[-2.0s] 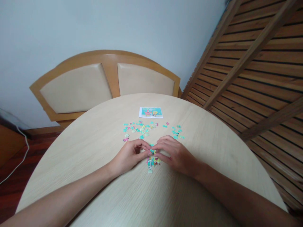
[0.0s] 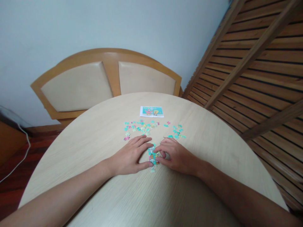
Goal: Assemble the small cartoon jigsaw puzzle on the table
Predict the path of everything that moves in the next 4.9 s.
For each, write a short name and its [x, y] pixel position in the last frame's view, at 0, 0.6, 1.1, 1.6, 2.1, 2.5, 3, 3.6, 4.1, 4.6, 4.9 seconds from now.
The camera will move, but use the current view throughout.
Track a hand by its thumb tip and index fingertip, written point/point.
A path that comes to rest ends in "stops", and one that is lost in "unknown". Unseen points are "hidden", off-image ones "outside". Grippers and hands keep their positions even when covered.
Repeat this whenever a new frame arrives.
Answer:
SpongeBob puzzle section: [158, 160] [158, 160] [159, 160] [159, 159] [157, 155] stops
teal and yellow puzzle piece: [156, 155] [156, 156] [156, 155] [157, 154] [155, 150] stops
puzzle piece with black shoe: hidden hidden hidden [162, 143] [163, 148] [164, 151] [164, 155] [163, 162] [161, 164] [156, 162] [156, 162]
left hand: [153, 166]/[155, 148] [152, 166]/[155, 148] [153, 166]/[155, 148] [152, 165]/[154, 147] [151, 160]/[153, 144] stops
right hand: [155, 159]/[155, 155] [160, 155]/[154, 158] [164, 156]/[155, 160] [172, 137]/[168, 136] [163, 151]/[163, 148] [164, 156]/[165, 149] [166, 158]/[166, 154] [165, 166]/[164, 163] [162, 169]/[162, 162] [156, 167]/[158, 160] [155, 167]/[156, 162]

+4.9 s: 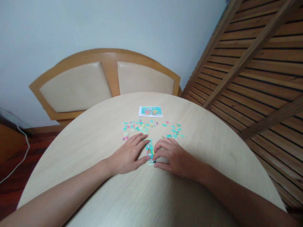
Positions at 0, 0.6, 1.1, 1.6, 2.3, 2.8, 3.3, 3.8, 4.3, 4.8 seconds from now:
puzzle piece with black shoe: [164, 137] [164, 137] [164, 137] [164, 143] [162, 149] [162, 150] [157, 156] [158, 159] stops
teal puzzle piece: [168, 141] [168, 141] [168, 141] [171, 146] [170, 149] stops
right hand: [154, 166]/[154, 161] [158, 162]/[158, 162] [171, 137]/[168, 136] [164, 145]/[163, 144] [163, 150]/[162, 150] [162, 151]/[162, 151] [158, 155]/[156, 156] [158, 156]/[157, 158] [157, 156]/[157, 158] [160, 160]/[160, 160]

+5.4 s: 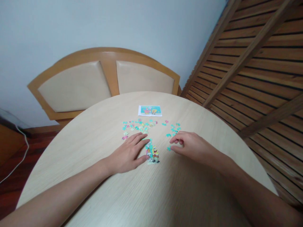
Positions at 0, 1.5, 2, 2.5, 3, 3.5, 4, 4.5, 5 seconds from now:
teal puzzle piece: [169, 149] [164, 148] [163, 146] hidden hidden hidden hidden hidden hidden
yellow puzzle piece: hidden hidden [152, 125] [152, 125] [155, 131] [158, 139] [161, 147] stops
left hand: [149, 157]/[151, 142] [149, 157]/[152, 142] [141, 142]/[142, 134] [139, 137]/[140, 129] [140, 137]/[142, 128] [141, 139]/[145, 132] [151, 162]/[156, 149] [151, 166]/[160, 154] [151, 166]/[159, 154]
right hand: [173, 145]/[171, 144] [163, 149]/[161, 149] [166, 145]/[164, 147] [164, 136]/[162, 135] [147, 135]/[146, 129] [148, 132]/[147, 131] [163, 147]/[161, 146] [163, 150]/[162, 149] [162, 152]/[161, 148]

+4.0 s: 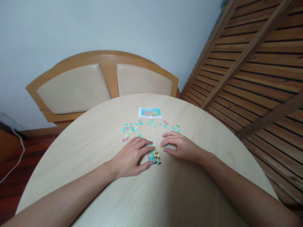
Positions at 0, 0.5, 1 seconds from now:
left hand: [153, 164]/[157, 151] [152, 168]/[161, 156] [152, 169]/[160, 156]

